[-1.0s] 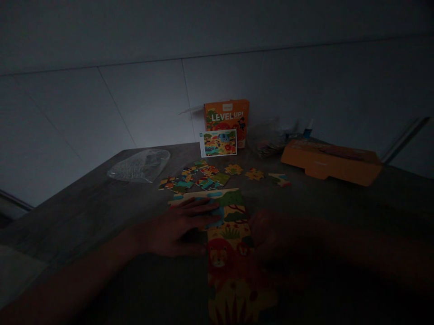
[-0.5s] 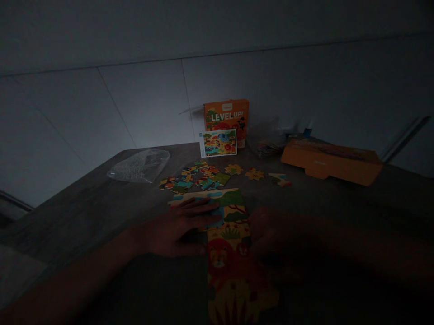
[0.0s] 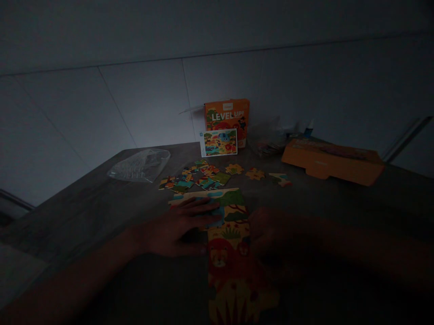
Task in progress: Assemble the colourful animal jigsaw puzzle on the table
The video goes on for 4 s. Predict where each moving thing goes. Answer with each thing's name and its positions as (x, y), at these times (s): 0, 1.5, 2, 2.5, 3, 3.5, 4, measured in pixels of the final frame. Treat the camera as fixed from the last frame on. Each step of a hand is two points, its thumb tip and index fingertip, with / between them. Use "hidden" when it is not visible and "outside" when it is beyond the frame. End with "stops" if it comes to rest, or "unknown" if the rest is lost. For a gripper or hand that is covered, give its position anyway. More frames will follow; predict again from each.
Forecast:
right hand: (257, 279)/(272, 268) (250, 267)/(244, 265) (249, 267)/(249, 267) (249, 267)/(248, 266) (248, 267)/(251, 265) (245, 264)/(253, 265) (249, 279)/(253, 274)

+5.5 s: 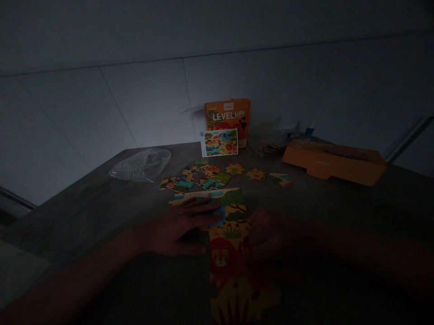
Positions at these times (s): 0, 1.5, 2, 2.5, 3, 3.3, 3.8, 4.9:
teal and green puzzle piece: (184, 185) (184, 185) (184, 185) (184, 184) (205, 197) (209, 204) (209, 209) (209, 214)
left hand: (205, 254)/(225, 218) (192, 203)/(195, 187) (182, 188)/(179, 187) (186, 190)/(178, 187) (195, 199)/(201, 189) (199, 212)/(202, 206) (200, 213)/(207, 204) (206, 225)/(211, 221)
right hand: (252, 266)/(263, 267) (251, 264)/(245, 265) (248, 261)/(243, 263) (252, 263)/(257, 266) (242, 245)/(232, 241) (240, 229)/(220, 219) (240, 234)/(218, 219) (240, 228)/(219, 214)

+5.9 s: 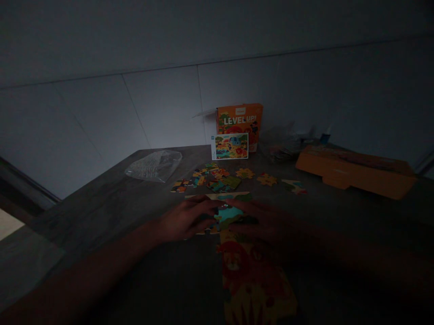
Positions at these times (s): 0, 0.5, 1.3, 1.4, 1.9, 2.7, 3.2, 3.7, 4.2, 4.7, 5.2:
left hand: (214, 223)/(225, 209) (215, 222)/(225, 206) (215, 225)/(223, 222) (215, 225)/(223, 223) (212, 220)/(219, 218) (181, 188)/(177, 193) (215, 226)/(227, 205) (212, 213)/(218, 196) (211, 211)/(214, 193) stops
right hand: (249, 240)/(230, 231) (249, 239)/(230, 231) (251, 239)/(229, 228) (251, 239)/(229, 228) (251, 239)/(230, 227) (248, 234)/(231, 226) (245, 213)/(232, 206) (232, 186)/(232, 185) (230, 194)/(217, 191) (234, 188)/(231, 186) (238, 187)/(228, 181)

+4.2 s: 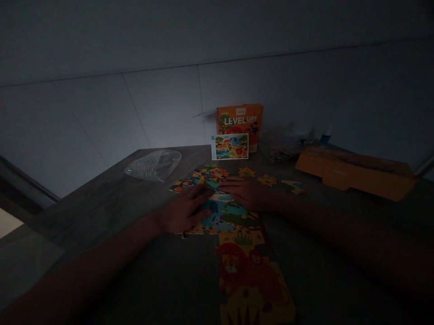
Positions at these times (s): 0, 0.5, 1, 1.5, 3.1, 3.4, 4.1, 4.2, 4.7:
teal and green puzzle piece: (229, 211) (229, 211) (229, 211) (229, 211) (229, 211) (229, 211) (229, 204) (229, 204) (212, 207)
green puzzle piece with cream patches: hidden hidden hidden hidden (246, 185) (246, 185) (257, 187) (256, 187) (236, 205)
left hand: (211, 212)/(213, 193) (211, 211)/(214, 192) (211, 212)/(215, 192) (211, 211)/(215, 193) (209, 211)/(213, 192) (206, 211)/(217, 195) (205, 221)/(226, 218) stops
right hand: (230, 194)/(217, 191) (233, 189)/(231, 187) (238, 187)/(228, 181) (238, 186)/(229, 184) (264, 167)/(274, 170) unknown

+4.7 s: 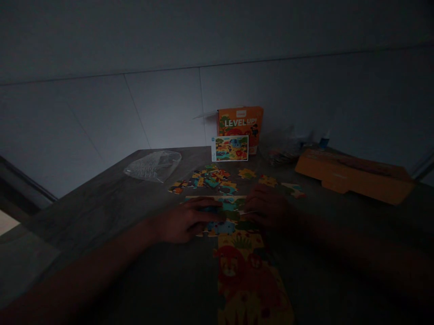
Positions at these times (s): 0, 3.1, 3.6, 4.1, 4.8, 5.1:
green puzzle piece with cream patches: (235, 207) hidden hidden hidden (215, 213) (195, 221)
right hand: (244, 213)/(247, 214) (245, 208)/(236, 202) (245, 208)/(236, 202) (245, 208)/(235, 196) (234, 235)/(230, 231) (238, 255)/(217, 254)

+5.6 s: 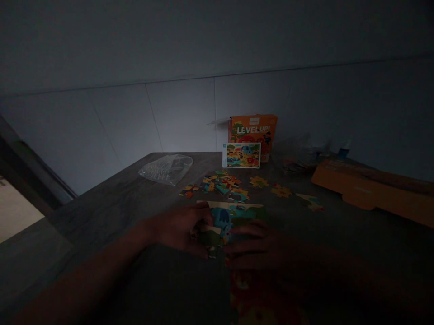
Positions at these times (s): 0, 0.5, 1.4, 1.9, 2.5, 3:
green puzzle piece with cream patches: (210, 237) (193, 200) (204, 196) (209, 206) stops
orange and dark patterned puzzle piece: (189, 190) hidden hidden (187, 189) (192, 185) (237, 245)
left hand: (205, 260)/(211, 232) (196, 194)/(194, 195) (198, 194)/(200, 198) (193, 196)/(183, 191) (192, 191)/(189, 186) (241, 242)/(227, 231)
right hand: (256, 275)/(227, 269) (261, 270)/(236, 268) (262, 268)/(238, 269) (259, 265)/(238, 267) (261, 268)/(241, 267) (250, 252)/(235, 230)

